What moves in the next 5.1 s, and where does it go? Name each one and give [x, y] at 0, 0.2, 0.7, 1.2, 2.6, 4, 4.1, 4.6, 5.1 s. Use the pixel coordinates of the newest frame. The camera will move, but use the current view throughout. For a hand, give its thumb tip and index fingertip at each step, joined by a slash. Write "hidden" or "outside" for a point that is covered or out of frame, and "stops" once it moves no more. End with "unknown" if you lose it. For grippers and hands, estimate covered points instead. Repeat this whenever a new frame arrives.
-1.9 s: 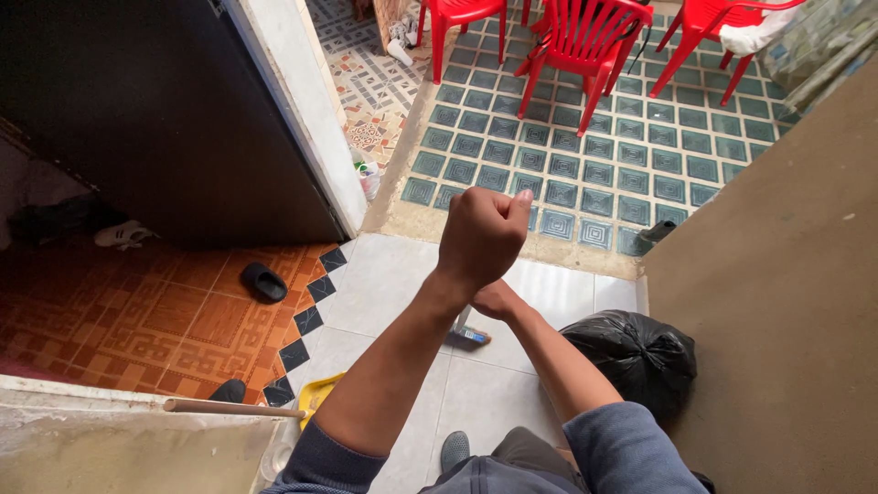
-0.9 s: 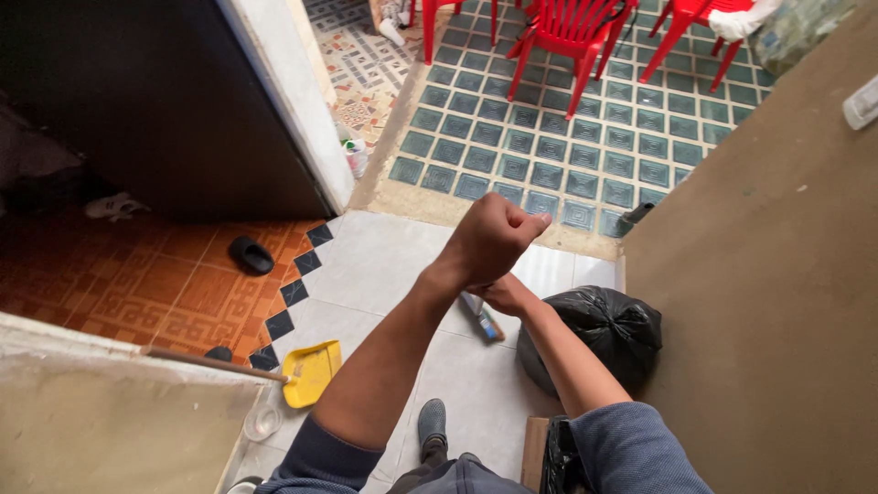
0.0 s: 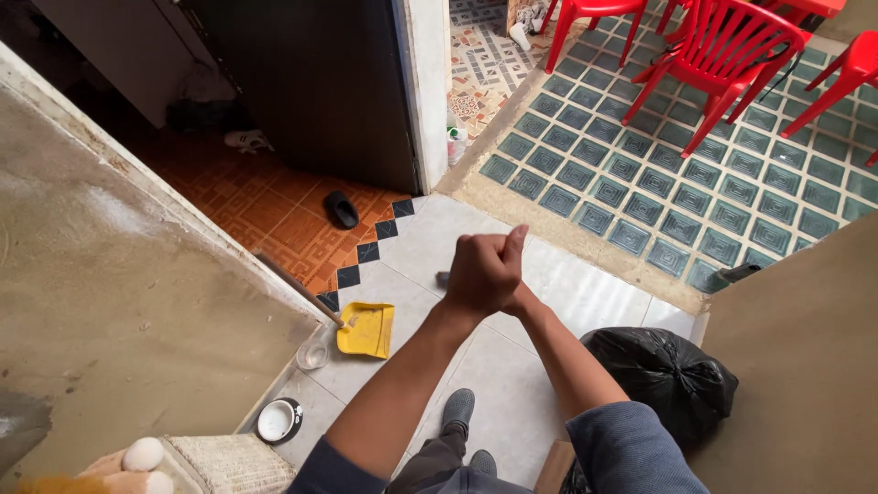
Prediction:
wooden-handled broom with blue head: [444, 280] [475, 334] [527, 276] hidden [396, 478] outside [420, 425] outside outside
left hand: [524, 226]/[505, 270] [531, 217]/[506, 272] [567, 263]/[526, 299] [524, 295]/[489, 331] [493, 450]/[455, 464] [449, 452]/[417, 477] [433, 454]/[407, 484] [354, 478]/outside outside
right hand: [468, 275]/[465, 260] [456, 295]/[452, 274] [503, 274]/[492, 268] [470, 318]/[469, 303] [417, 392]/[421, 359] [405, 404]/[407, 388] [402, 405]/[399, 395] [339, 474]/[336, 436] outside

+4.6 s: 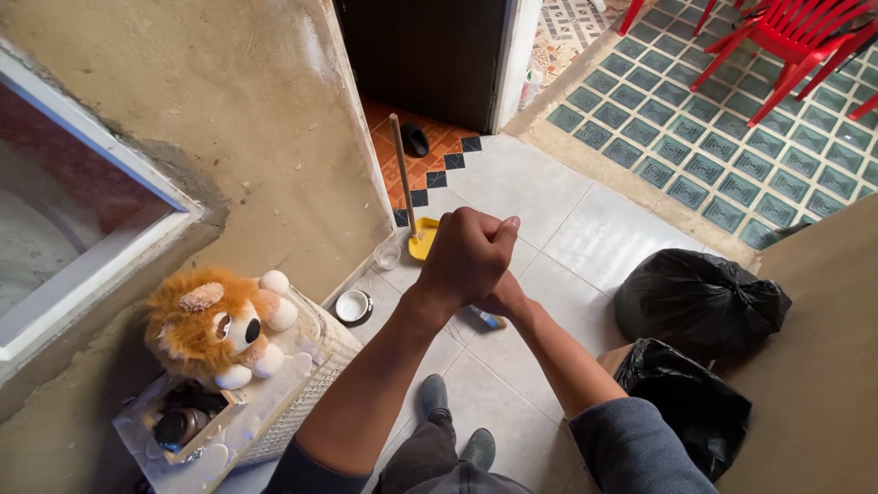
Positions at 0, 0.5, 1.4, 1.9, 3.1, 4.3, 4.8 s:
wooden-handled broom with blue head: [484, 317] [398, 344] [310, 346] hidden [300, 346] hidden [413, 468]
left hand: [515, 219]/[491, 257] [433, 226]/[400, 273] [231, 245]/[235, 292] [241, 230]/[243, 261] [192, 253]/[204, 298] [338, 308]/[344, 347] [356, 422]/[350, 456]
right hand: [448, 284]/[447, 257] [384, 311]/[371, 287] [290, 314]/[284, 285] [300, 244]/[297, 257] [288, 326]/[270, 313] [348, 335]/[347, 313] [363, 415]/[357, 397]

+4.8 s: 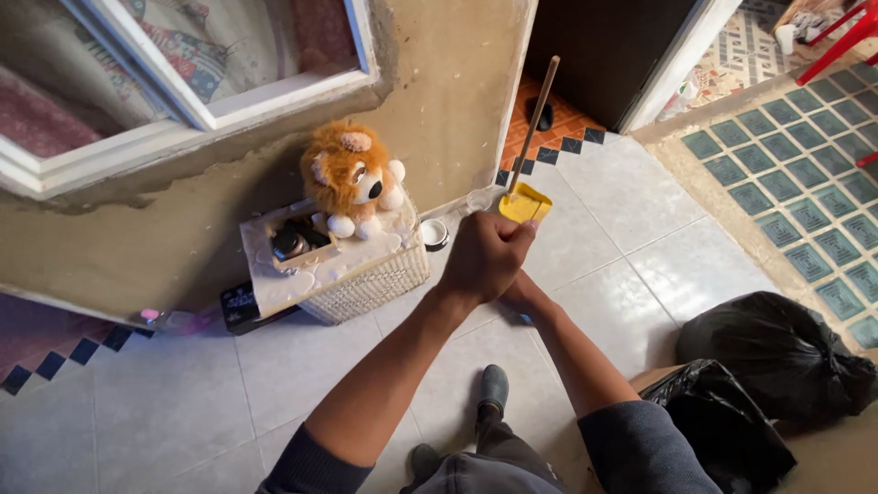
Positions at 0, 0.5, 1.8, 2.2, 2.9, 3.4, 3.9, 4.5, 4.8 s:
wooden-handled broom with blue head: [523, 318] [377, 381] [278, 384] [266, 462] hidden hidden hidden outside outside
left hand: [533, 225]/[508, 258] [420, 245]/[394, 290] [191, 373]/[211, 405] [112, 396]/[149, 429] [142, 424]/[175, 459] [175, 390]/[214, 426] [318, 356]/[326, 385] outside outside
right hand: [471, 282]/[467, 269] [376, 346]/[362, 336] [287, 384]/[290, 376] [244, 423]/[226, 413] [203, 443]/[174, 463] [285, 412]/[262, 390] [328, 404]/[310, 375] outside [151, 469]/outside

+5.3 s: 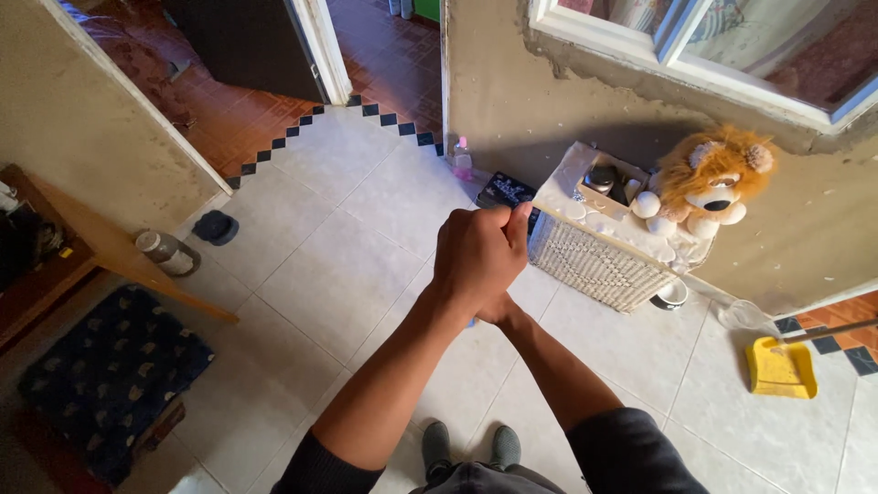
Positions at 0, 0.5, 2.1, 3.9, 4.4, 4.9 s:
wooden-handled broom with blue head: [472, 322] hidden hidden hidden [814, 421] [838, 430]
left hand: [529, 207]/[508, 240] [491, 194]/[461, 240] [663, 211]/[627, 254] [711, 251]/[728, 293] outside outside
right hand: [444, 291]/[442, 263] [409, 266]/[405, 257] [619, 218]/[593, 254] [590, 277]/[608, 294] [672, 406]/[647, 402] [704, 404]/[721, 444]

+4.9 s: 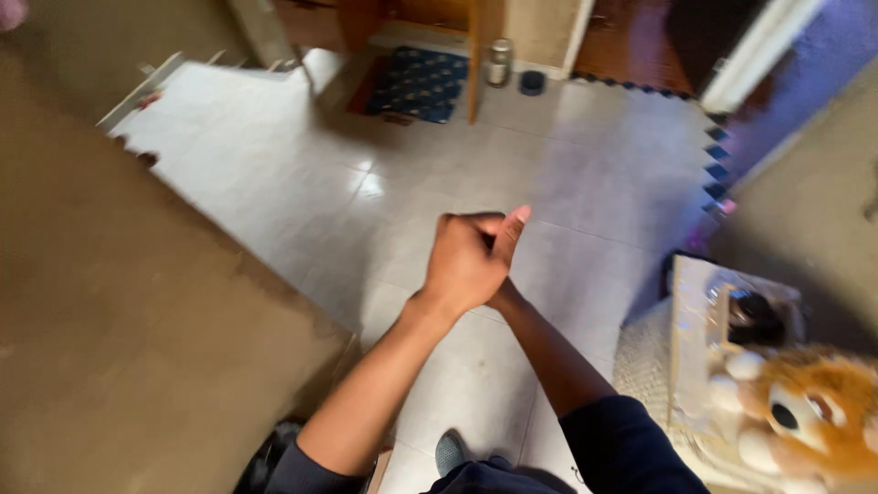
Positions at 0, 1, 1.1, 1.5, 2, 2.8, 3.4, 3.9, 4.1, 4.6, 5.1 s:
wooden-handled broom with blue head: [513, 297] [504, 289] [503, 293] [496, 342] [483, 434] outside outside outside outside outside outside
left hand: [526, 217]/[499, 258] [545, 280]/[519, 311] [541, 279]/[513, 320] [535, 295]/[517, 329] [542, 337]/[506, 381] [519, 456]/outside outside outside outside outside outside
right hand: [500, 227]/[474, 245] [499, 277]/[497, 293] [477, 292]/[475, 295] [471, 321]/[469, 294] [534, 308]/[512, 341] [531, 412]/[503, 441] outside outside outside outside outside

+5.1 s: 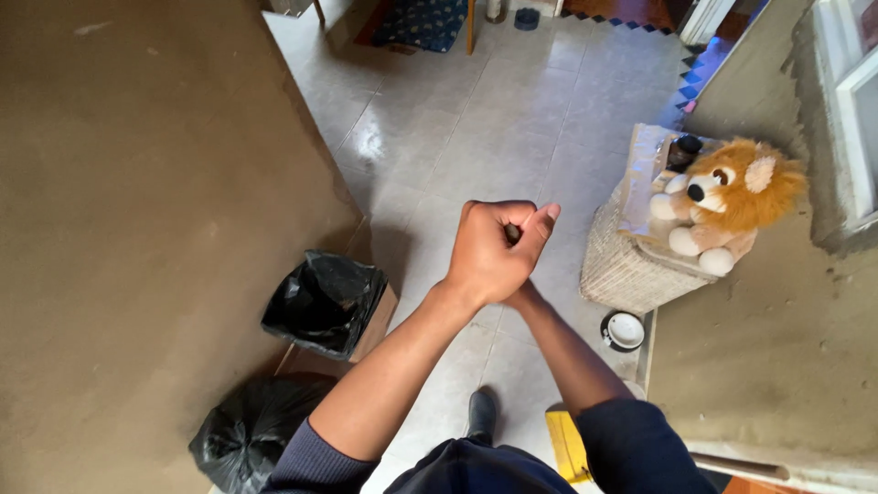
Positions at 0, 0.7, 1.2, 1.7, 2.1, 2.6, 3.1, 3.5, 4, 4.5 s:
wooden-handled broom with blue head: [512, 235] [447, 475] outside outside outside outside outside outside outside outside
yellow dustpan with long wooden handle: [568, 442] [568, 442] [568, 442] [568, 442] [568, 442] [568, 442] [568, 442] [568, 442] outside outside
left hand: [551, 215]/[517, 254] [534, 379]/[503, 422] [580, 478]/outside outside outside outside outside outside outside outside
right hand: [515, 225]/[499, 232] [443, 380]/[442, 351] [460, 424]/[457, 393] outside/[505, 487] outside outside outside outside outside outside

